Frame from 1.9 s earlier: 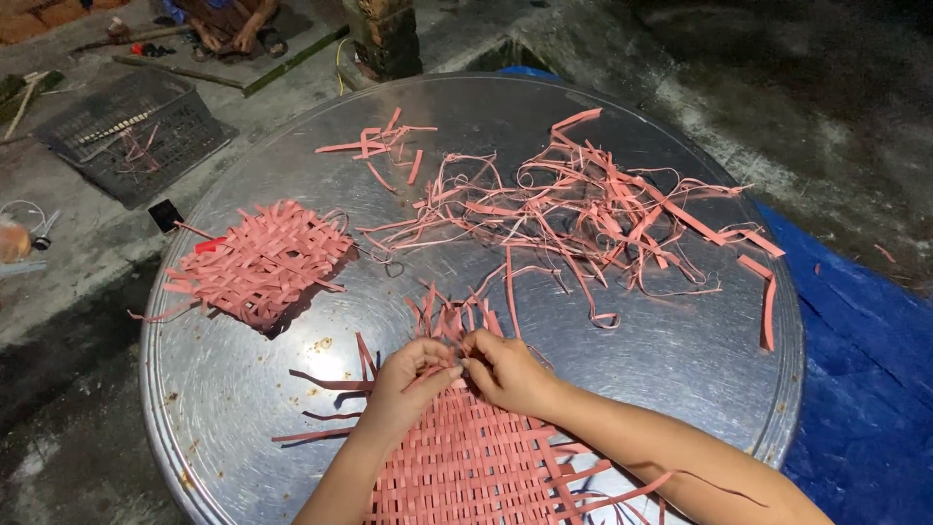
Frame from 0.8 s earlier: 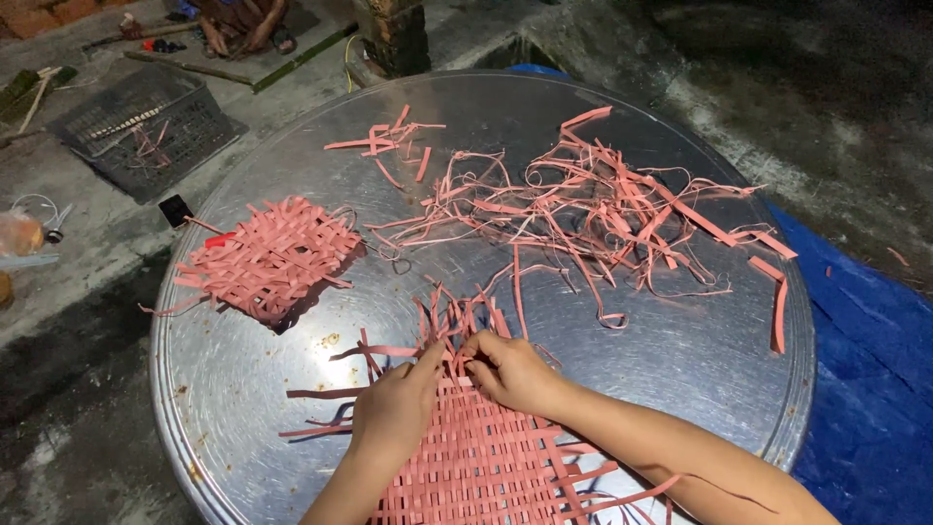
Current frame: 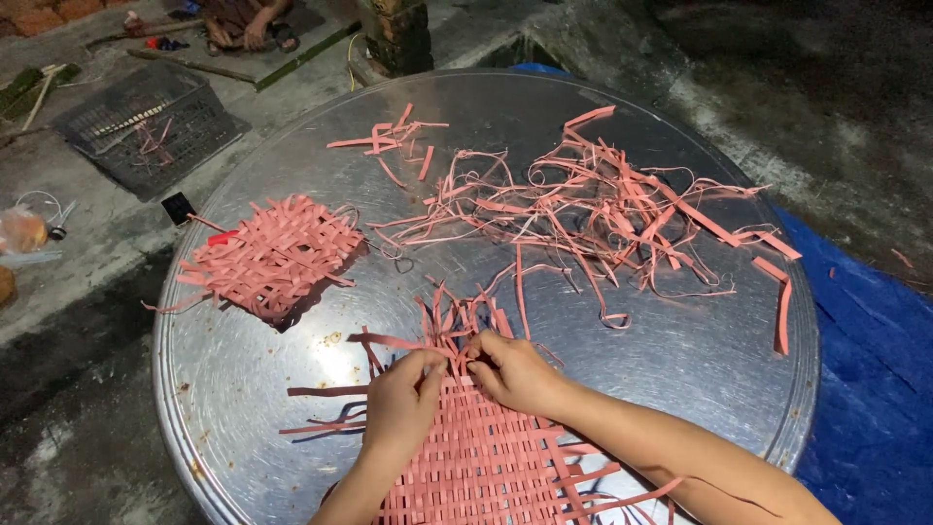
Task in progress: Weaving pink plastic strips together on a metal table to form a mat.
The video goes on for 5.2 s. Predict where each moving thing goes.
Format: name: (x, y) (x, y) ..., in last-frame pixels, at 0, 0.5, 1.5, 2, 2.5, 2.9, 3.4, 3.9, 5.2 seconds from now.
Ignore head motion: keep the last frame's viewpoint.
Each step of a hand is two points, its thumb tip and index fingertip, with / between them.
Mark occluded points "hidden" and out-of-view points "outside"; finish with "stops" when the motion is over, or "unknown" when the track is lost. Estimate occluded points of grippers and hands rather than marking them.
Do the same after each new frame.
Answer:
pink plastic weaving strip: (418, 346) (428, 349) (428, 346) (437, 365) (443, 374) (432, 354) (431, 347) (436, 354) (439, 360)
left hand: (438, 368)/(447, 365) (452, 367)/(449, 359) (458, 363)/(449, 361) (444, 372)/(451, 370) (436, 405)/(438, 421) (443, 388)/(458, 364) (453, 376)/(455, 376) (431, 364)/(441, 368) (440, 373)/(459, 349)
right hand: (476, 363)/(472, 359) (477, 361)/(466, 340) (473, 361)/(457, 343) (473, 360)/(462, 355) (476, 362)/(462, 354) (468, 359)/(466, 358) (467, 359)/(461, 355) (475, 364)/(475, 365) (469, 363)/(475, 363)

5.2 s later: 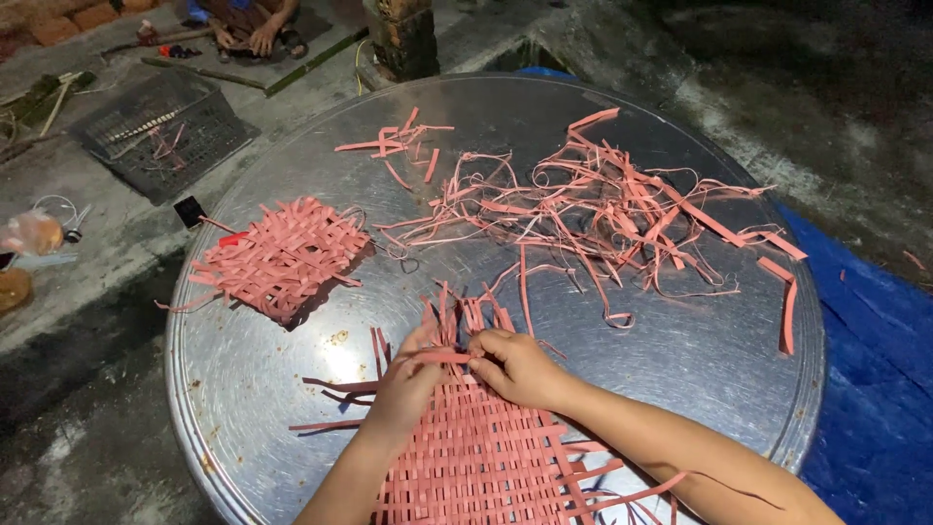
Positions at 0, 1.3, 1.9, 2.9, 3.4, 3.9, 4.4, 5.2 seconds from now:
left hand: (444, 369)/(463, 347) (441, 365)/(430, 378) (445, 371)/(446, 371) (448, 375)/(447, 379) (446, 377)/(444, 384) (452, 376)/(454, 376) (456, 366)/(463, 371) (455, 380)/(463, 374)
right hand: (473, 360)/(479, 360) (490, 381)/(493, 368) (488, 394)/(499, 374) (467, 366)/(471, 368) (469, 362)/(471, 354) (468, 369)/(456, 363) (461, 367)/(465, 362) (468, 365)/(470, 359)

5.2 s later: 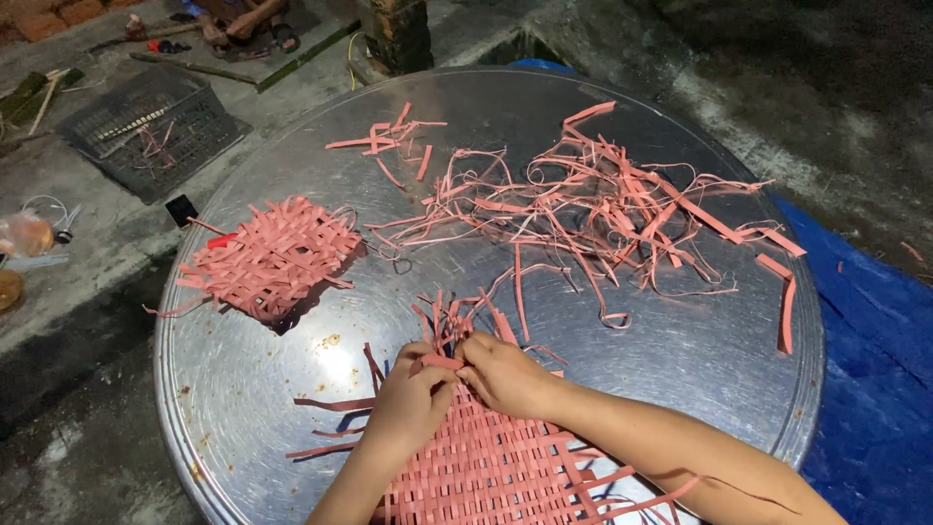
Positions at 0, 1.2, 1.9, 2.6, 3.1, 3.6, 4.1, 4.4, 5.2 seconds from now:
left hand: (450, 384)/(458, 378) (437, 373)/(452, 367) (454, 371)/(450, 379) (428, 353)/(434, 389) (435, 363)/(438, 387) (453, 390)/(459, 375) (454, 374)/(443, 390) (455, 388)/(446, 374) (421, 404)/(436, 368)

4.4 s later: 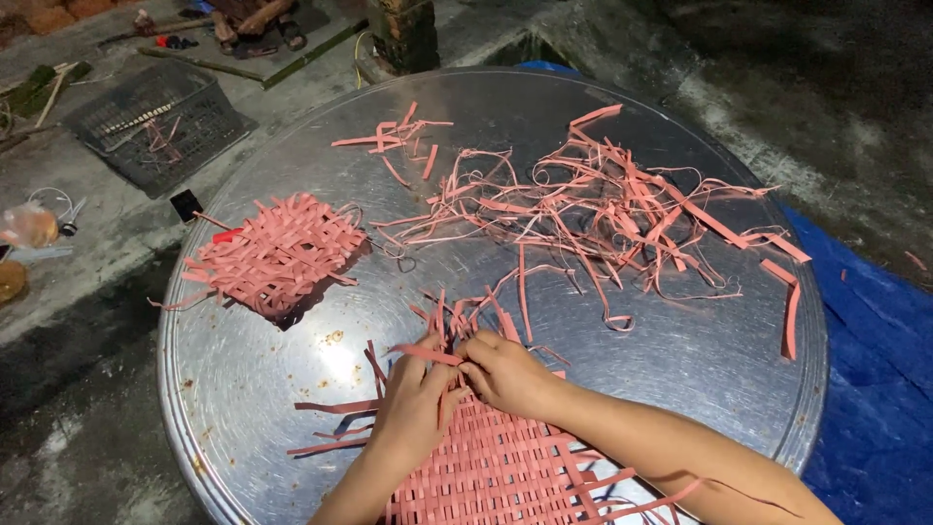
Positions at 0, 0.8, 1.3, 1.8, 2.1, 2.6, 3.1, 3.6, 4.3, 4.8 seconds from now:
large pink woven mat: (480, 458) (481, 459) (481, 460) (484, 461) (482, 461) (484, 464) (483, 472) (482, 484) (482, 485) (490, 485)
pink plastic weaving strip: (432, 354) (447, 367) (451, 371) hidden hidden hidden hidden hidden hidden hidden
left hand: (458, 386)/(450, 373) (424, 402)/(439, 366) (433, 400)/(441, 387) (432, 404)/(443, 383) (468, 399)/(447, 376) (465, 396)/(444, 393) (467, 400)/(444, 396) (464, 398)/(443, 396) (463, 398)/(444, 391) (462, 395)/(444, 387)
right hand: (465, 363)/(458, 358) (467, 370)/(463, 375) (468, 373)/(459, 376) (485, 388)/(480, 365) (489, 414)/(491, 376) (491, 410)/(498, 382) stops

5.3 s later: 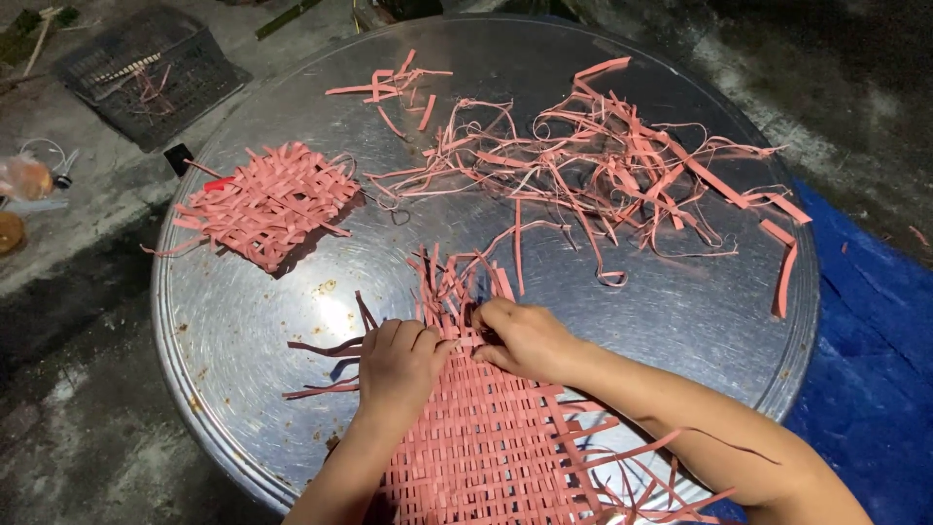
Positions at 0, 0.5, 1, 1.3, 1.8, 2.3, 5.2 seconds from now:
large pink woven mat: (474, 423) (474, 426) (470, 424) (470, 422) (471, 421) (470, 421) (512, 375)
left hand: (449, 341)/(434, 332) (448, 341)/(432, 334) (443, 338)/(432, 333) (442, 338)/(431, 333) (441, 337)/(431, 333) (438, 337)/(430, 335) (390, 484)/(401, 459)
right hand: (475, 355)/(484, 327) (478, 358)/(483, 326) (479, 355)/(482, 327) (478, 354)/(483, 327) (478, 354)/(485, 328) (479, 353)/(482, 327) (617, 271)/(608, 243)

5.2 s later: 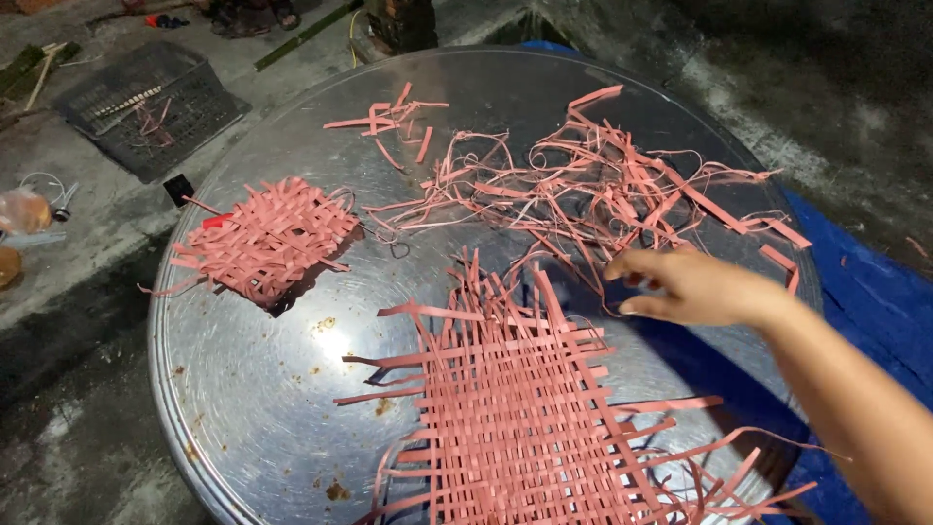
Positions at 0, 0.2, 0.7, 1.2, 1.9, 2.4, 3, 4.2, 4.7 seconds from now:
large pink woven mat: (513, 423) (513, 423) (524, 428) (524, 429) (522, 429) (528, 434) (523, 426) (517, 431) (515, 427)
pink plastic weaving strip: (445, 314) (445, 314) (440, 319) hidden hidden hidden hidden (466, 335) hidden
left hand: outside/(402, 520) (441, 455)/(455, 436) (478, 346)/(481, 321) (474, 353)/(485, 327) (468, 365)/(489, 335) (470, 363)/(479, 357) (477, 358)/(487, 329) (406, 334)/(412, 346) (473, 313)/(481, 311)
right hand: (619, 309)/(608, 278) (608, 316)/(586, 294) (533, 344)/(528, 328) (529, 335)/(525, 326) (532, 343)/(507, 340) (540, 336)/(517, 332) (538, 369)/(533, 335) (494, 341)/(472, 320) (488, 352)/(480, 339)

